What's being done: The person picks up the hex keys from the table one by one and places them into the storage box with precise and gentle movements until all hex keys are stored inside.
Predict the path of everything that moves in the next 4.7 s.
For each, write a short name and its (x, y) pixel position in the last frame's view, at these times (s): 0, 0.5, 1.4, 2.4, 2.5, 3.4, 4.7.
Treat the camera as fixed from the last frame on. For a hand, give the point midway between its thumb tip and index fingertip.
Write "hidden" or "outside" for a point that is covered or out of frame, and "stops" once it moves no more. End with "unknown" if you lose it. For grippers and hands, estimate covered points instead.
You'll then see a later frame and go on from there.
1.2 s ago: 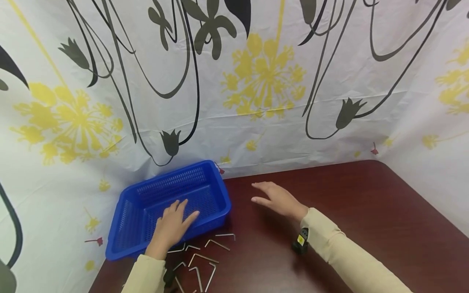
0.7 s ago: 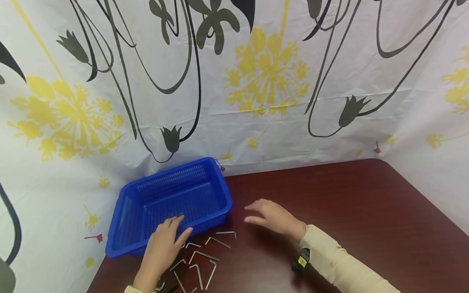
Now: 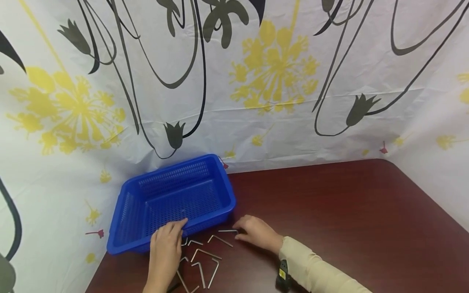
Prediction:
small silver hex key: (229, 230) (229, 230) (230, 231) (226, 217) (224, 214) (200, 183) (188, 172)
right hand: (238, 233) (239, 233) (241, 231) (240, 216) (238, 212) (212, 183) (199, 173)

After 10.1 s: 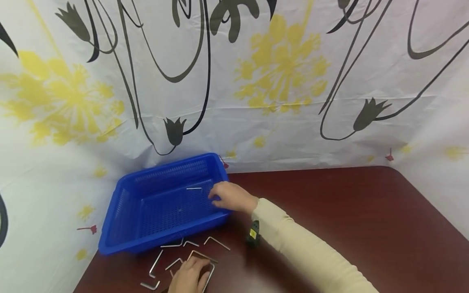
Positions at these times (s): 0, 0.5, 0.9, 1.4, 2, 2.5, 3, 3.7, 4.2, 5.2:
thick silver hex key: (210, 274) (210, 274) (215, 269) (216, 267) (215, 269) (217, 258) (209, 239) (192, 208) (186, 185) (193, 171)
left hand: (213, 268) (218, 274) (218, 274) (217, 272) (216, 273) (215, 263) (207, 243) (191, 211) (186, 188) (194, 174)
right hand: (214, 201) (220, 206) (227, 212) (228, 215) stops

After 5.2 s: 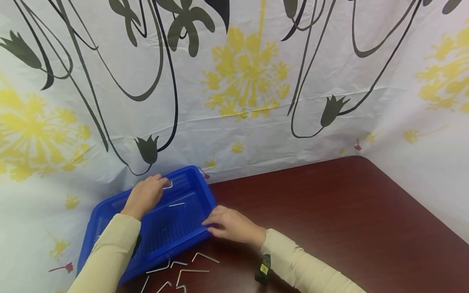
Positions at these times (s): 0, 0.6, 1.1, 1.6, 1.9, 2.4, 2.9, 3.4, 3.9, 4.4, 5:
thick silver hex key: (169, 186) (177, 189) (181, 195) (181, 201) (181, 202) (181, 203) (181, 207) (181, 209) (181, 210) (180, 211) (175, 212)
left hand: (170, 189) (178, 190) (183, 196) (182, 202) (181, 203) (182, 204) (181, 209) (181, 210) (181, 211) (179, 211) (175, 204)

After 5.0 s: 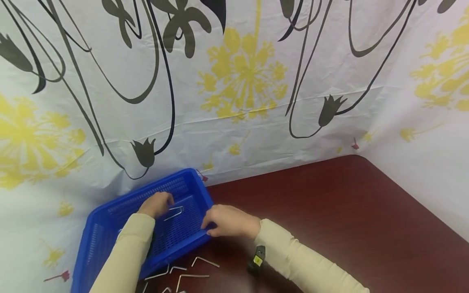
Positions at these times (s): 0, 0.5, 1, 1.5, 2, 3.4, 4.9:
long metal hex key: (205, 261) (205, 261) (205, 261) (205, 261) (205, 261) (199, 256) (191, 249)
left hand: (173, 207) (169, 210) (166, 216) (167, 224) (167, 239) (166, 247) (165, 248)
right hand: (209, 231) (204, 231) (201, 233) (205, 240) (208, 250) (213, 258) (211, 246)

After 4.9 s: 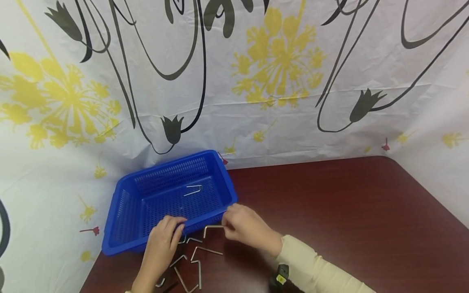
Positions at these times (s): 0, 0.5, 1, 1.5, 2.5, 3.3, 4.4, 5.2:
long metal hex key: (213, 226) (213, 209) (207, 193) (200, 183) (190, 172) (191, 168) (193, 180) (195, 186)
right hand: (231, 227) (230, 209) (224, 194) (218, 185) (206, 174) (205, 172) (203, 181) (206, 183)

